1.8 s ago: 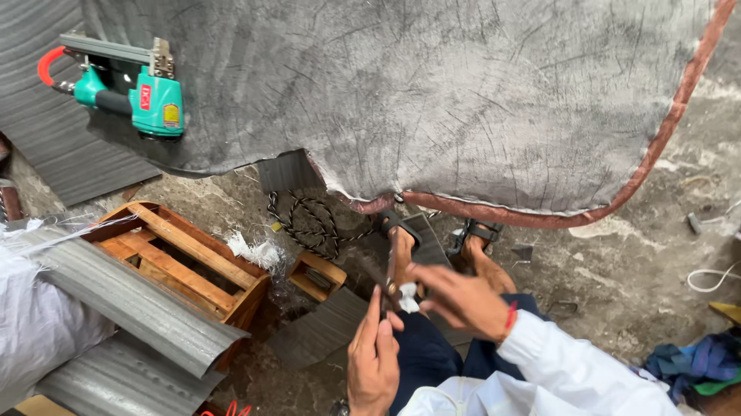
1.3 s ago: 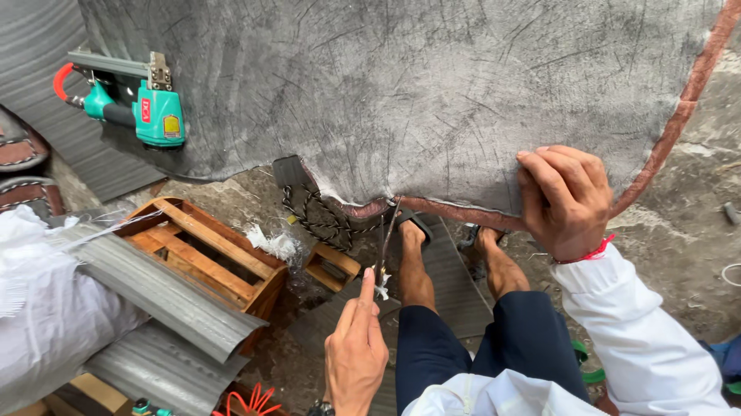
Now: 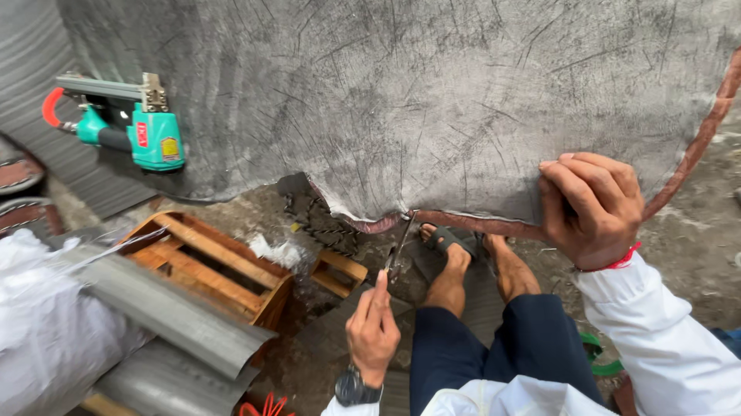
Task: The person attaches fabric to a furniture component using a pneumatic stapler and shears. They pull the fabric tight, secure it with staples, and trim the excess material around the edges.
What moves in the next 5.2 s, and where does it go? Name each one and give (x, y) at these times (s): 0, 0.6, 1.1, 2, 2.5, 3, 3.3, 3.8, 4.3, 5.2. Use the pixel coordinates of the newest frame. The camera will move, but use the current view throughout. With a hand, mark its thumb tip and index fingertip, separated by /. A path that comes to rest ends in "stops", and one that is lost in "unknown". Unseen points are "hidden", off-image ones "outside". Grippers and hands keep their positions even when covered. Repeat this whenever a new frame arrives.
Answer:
large black-handled shears: (393, 257) (395, 236) (407, 226) (412, 245) (449, 241) (445, 227) (439, 234) (455, 225) (426, 306) (428, 335)
left hand: (384, 302)/(381, 271) (377, 265)/(372, 247) (379, 241)/(377, 225) (380, 262)/(383, 249) (417, 264)/(422, 268) (415, 271)/(448, 253) (419, 284)/(445, 273) (441, 291)/(453, 263) (424, 343)/(433, 321) (429, 367)/(439, 345)
right hand: (549, 175)/(547, 164) (546, 174)/(541, 173) (543, 176)/(534, 170) (543, 178)/(534, 171) (444, 271)/(438, 261) (437, 250)/(436, 240) (407, 261)/(421, 243) (413, 242)/(414, 241) (426, 337)/(427, 322) (485, 353)/(470, 323)

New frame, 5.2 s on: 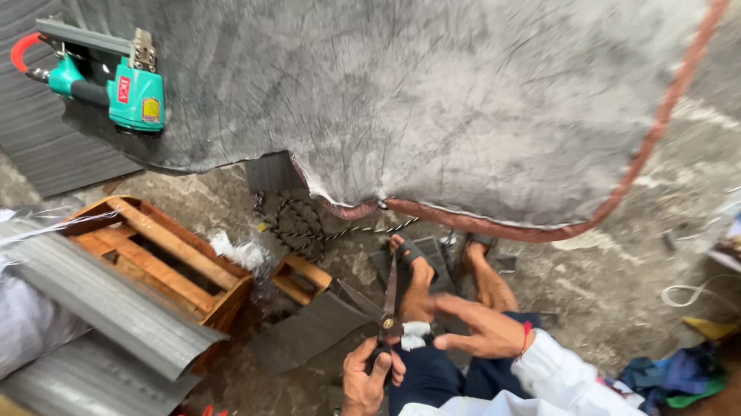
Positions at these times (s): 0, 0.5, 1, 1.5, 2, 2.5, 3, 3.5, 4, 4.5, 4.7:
large black-handled shears: (388, 325) (500, 204) (490, 166) stops
left hand: (387, 352)/(398, 334) (381, 325)/(374, 303) (242, 173)/(244, 161) (267, 146)/(283, 135) (284, 151)/(288, 143) (273, 162)/(292, 155) (301, 181)/(311, 172) (293, 176)/(313, 169) (300, 182)/(313, 174) (276, 137)/(289, 139) (276, 143)/(286, 140)
right hand: (442, 343)/(430, 314) (487, 244)/(488, 219) (442, 184)/(447, 173) (313, 191)/(313, 178) (306, 195)/(316, 184) (314, 189)/(313, 179) (323, 194)/(331, 183) (322, 208)/(326, 198) (319, 191)/(323, 184) (307, 177)/(305, 164) (306, 172)/(305, 158)

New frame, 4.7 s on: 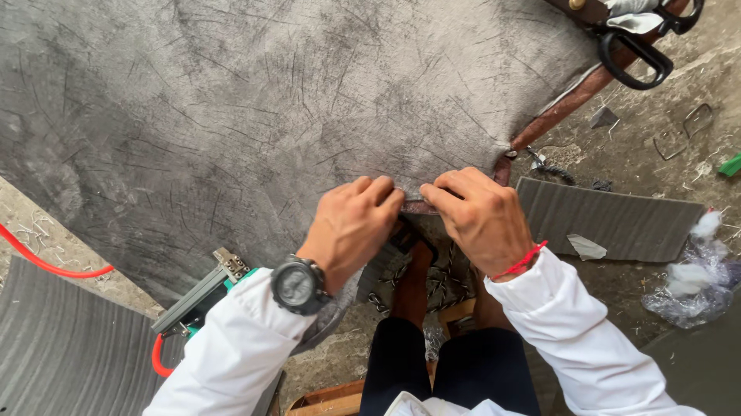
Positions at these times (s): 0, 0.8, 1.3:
left hand: (389, 209)/(393, 199) (386, 218)/(398, 187) (266, 320)/(245, 289)
right hand: (438, 201)/(427, 190) (443, 213)/(428, 191) (454, 219)/(421, 196)

